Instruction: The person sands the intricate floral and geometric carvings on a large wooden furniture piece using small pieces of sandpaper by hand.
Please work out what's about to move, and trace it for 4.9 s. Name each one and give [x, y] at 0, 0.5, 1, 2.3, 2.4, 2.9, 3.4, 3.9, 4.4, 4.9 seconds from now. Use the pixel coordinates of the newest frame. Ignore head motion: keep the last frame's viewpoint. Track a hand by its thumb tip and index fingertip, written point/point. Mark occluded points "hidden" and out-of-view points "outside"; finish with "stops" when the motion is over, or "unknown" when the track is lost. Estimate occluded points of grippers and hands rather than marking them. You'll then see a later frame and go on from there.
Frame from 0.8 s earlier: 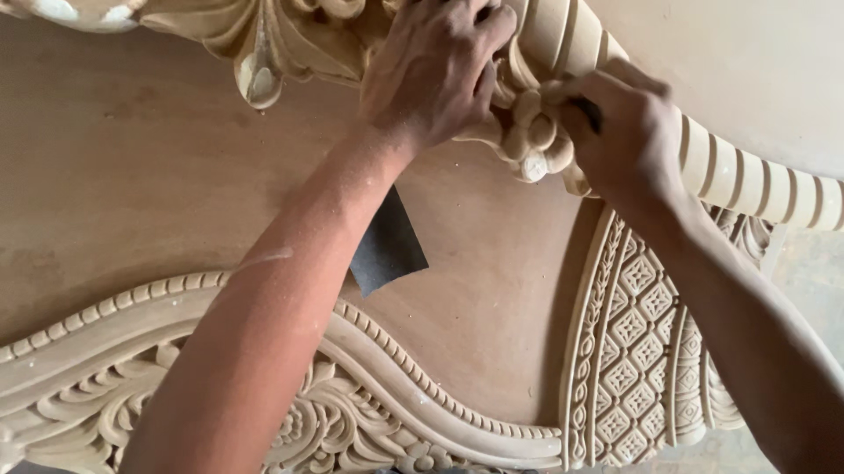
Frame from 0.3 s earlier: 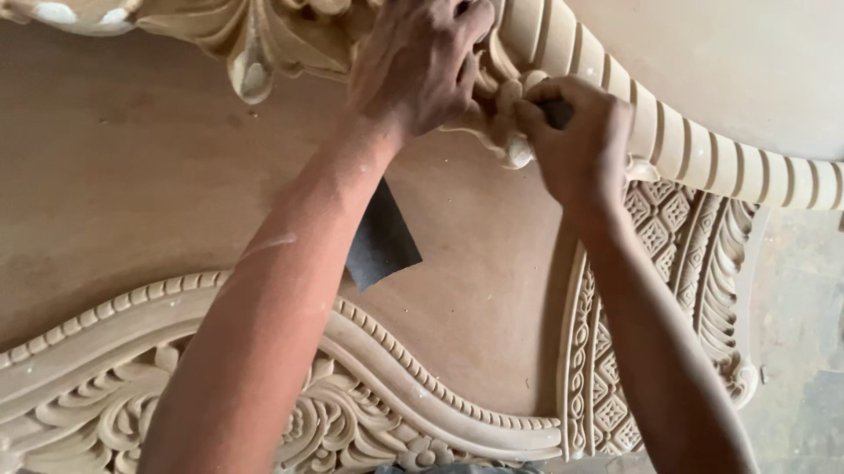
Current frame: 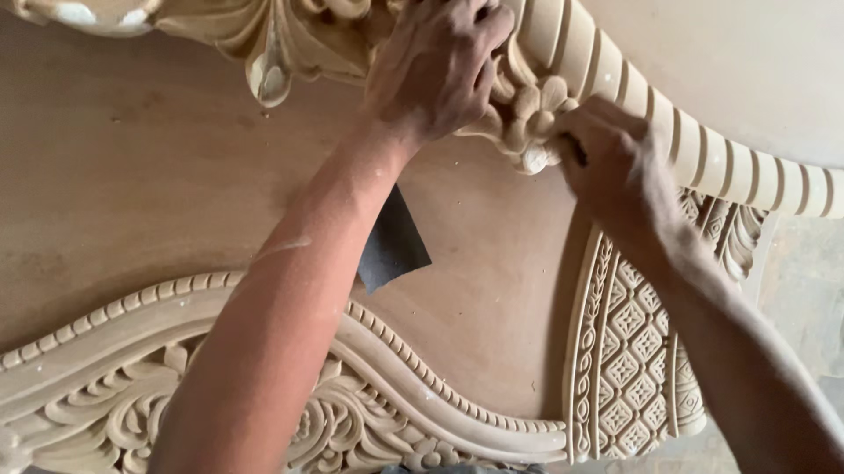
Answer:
small folded dark sandpaper piece: [574, 149] [592, 135] [611, 120] [521, 107] [528, 153] [543, 143] [524, 121] [522, 78] [517, 95] [512, 130]
left hand: [489, 49]/[505, 14] [480, 43]/[494, 30] [483, 46]/[498, 32] [478, 37]/[486, 27] [479, 42]/[486, 35] [483, 47]/[489, 40] [483, 37]/[481, 37] [474, 33]/[478, 33] [477, 35]/[485, 27] [489, 39]/[488, 32]
right hand: [564, 123]/[564, 129] [576, 116]/[554, 107] [578, 126]/[599, 97] [538, 130]/[531, 118] [538, 157]/[536, 142] [559, 199]/[536, 152] [527, 183]/[515, 121] [526, 163]/[513, 88] [532, 168]/[513, 115] [547, 179]/[514, 144]

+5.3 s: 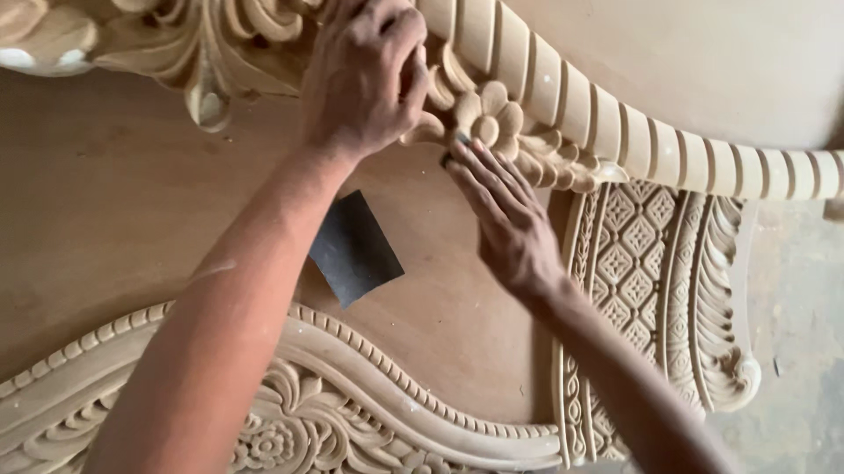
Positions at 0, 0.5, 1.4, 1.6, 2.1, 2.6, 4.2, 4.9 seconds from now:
small folded dark sandpaper piece: [456, 149] [465, 159] [498, 135] [474, 174] [500, 167] [500, 132] [508, 105] [487, 80]
left hand: [411, 52]/[408, 48] [417, 60]/[413, 51] [412, 56]/[412, 39] [415, 55]/[415, 42] [409, 57]/[408, 39] [408, 56]/[410, 38] [404, 64]/[411, 36] [403, 62]/[414, 30]
right hand: [491, 189]/[455, 164] [505, 187]/[463, 171] [518, 206]/[483, 149] [502, 234]/[464, 181] [528, 220]/[507, 174] [520, 183]/[494, 146] [515, 155]/[490, 117] [490, 140]/[481, 99]

